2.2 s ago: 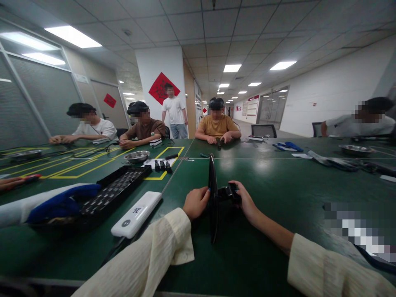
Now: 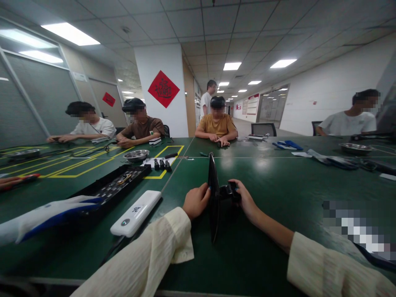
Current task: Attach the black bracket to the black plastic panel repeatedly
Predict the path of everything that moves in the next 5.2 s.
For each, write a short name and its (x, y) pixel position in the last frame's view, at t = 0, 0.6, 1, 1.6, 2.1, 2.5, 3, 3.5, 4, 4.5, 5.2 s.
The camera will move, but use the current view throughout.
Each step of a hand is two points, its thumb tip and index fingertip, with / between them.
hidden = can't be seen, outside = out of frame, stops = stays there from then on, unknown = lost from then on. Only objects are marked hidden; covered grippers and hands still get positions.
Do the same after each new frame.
left hand: (209, 190)/(211, 192) (210, 192)/(212, 194) (210, 189)/(210, 198) (210, 190)/(209, 201) (210, 190)/(212, 194) (210, 190)/(212, 195) (210, 190)/(210, 197) (209, 190)/(211, 193) (210, 190)/(210, 198) (211, 189)/(211, 193) (210, 190)/(213, 192)
right hand: (236, 191)/(230, 182) (236, 190)/(230, 182) (236, 190)/(230, 182) (236, 190)/(230, 182) (236, 190)/(230, 183) (236, 190)/(230, 182) (236, 190)/(230, 182) (236, 190)/(230, 182) (236, 190)/(230, 182) (236, 190)/(230, 182) (225, 191)/(228, 177)

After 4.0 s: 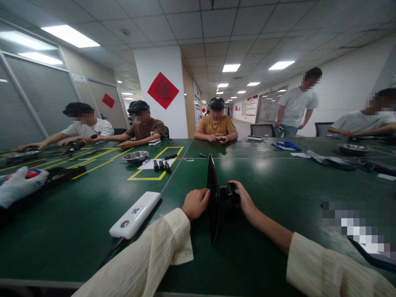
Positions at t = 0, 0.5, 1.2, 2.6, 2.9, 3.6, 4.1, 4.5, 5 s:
glossy black plastic panel: (213, 198) (214, 198) (211, 197) (218, 204) (218, 205) (211, 208) (213, 197) (225, 197) (258, 187)
black bracket: (229, 193) (229, 193) (228, 189) (231, 183) (230, 183) (218, 181) (215, 181) (223, 178) (257, 172)
right hand: (235, 191)/(229, 184) (235, 191)/(229, 184) (225, 192)/(228, 178) (228, 188)/(230, 173) (225, 189)/(228, 173) (216, 207)/(213, 188) (195, 230)/(189, 215) (200, 219)/(200, 208) (235, 192)/(234, 188)

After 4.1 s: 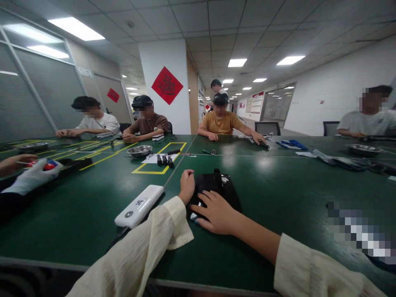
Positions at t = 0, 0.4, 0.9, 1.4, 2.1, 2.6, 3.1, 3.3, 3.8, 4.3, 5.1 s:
glossy black plastic panel: (215, 191) (227, 192) (261, 184) (286, 183) (299, 182) (305, 183) (312, 184) stops
black bracket: (217, 177) (225, 174) (260, 170) (286, 170) (298, 169) (304, 169) (310, 170) (310, 169) (308, 166) (303, 161) (203, 186)
left hand: (191, 175)/(193, 173) (191, 178)/(191, 173) (190, 180)/(193, 174) (192, 182)/(188, 171) (196, 183)/(192, 172) (194, 181)/(192, 172) (188, 179)/(189, 172) (192, 180)/(193, 175) (196, 182)/(197, 180) (197, 183)/(199, 181) (192, 181)/(194, 177)
right hand: (197, 223)/(191, 208) (202, 213)/(202, 203) (237, 188)/(236, 185) (260, 184)/(258, 177) (274, 182)/(269, 178) (279, 180)/(276, 177) (282, 182)/(279, 176) (280, 176)/(282, 170) (297, 167)/(314, 164) (303, 168)/(303, 159) (219, 198)/(201, 190)

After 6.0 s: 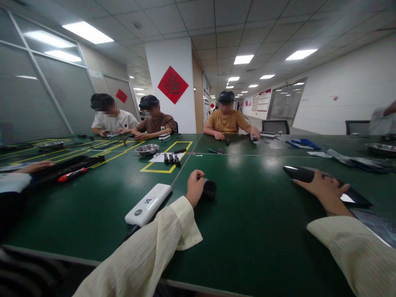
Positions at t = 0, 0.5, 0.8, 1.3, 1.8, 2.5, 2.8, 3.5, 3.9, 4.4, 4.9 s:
glossy black plastic panel: (325, 183) (309, 173) (299, 167) (249, 185) (254, 192) stops
black bracket: (209, 189) (209, 189) (209, 189) (209, 189) (209, 189) (231, 173) (251, 170) (249, 173) stops
left hand: (202, 180)/(203, 177) (201, 180)/(202, 177) (201, 180)/(203, 176) (202, 179)/(204, 177) (192, 172)/(193, 170) (190, 171)/(193, 171) (196, 173)/(193, 169) (197, 174)/(195, 170) (199, 175)/(198, 172) (211, 177)/(214, 178) (219, 185)/(223, 182)

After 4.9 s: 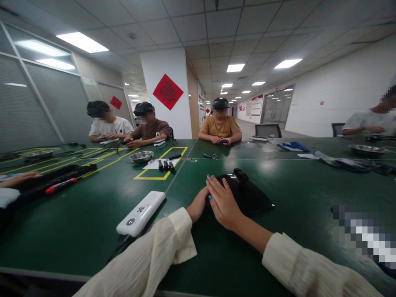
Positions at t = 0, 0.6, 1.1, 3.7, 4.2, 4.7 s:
glossy black plastic panel: (245, 196) (245, 196) (245, 196) (218, 191) stops
left hand: (212, 191)/(216, 187) (214, 187)/(219, 188) (211, 187)/(210, 190) (209, 187)/(207, 193) (208, 188)/(208, 188) (209, 187)/(208, 188)
right hand: (212, 199)/(204, 182) (213, 197)/(208, 179) (238, 175)/(242, 160) unknown

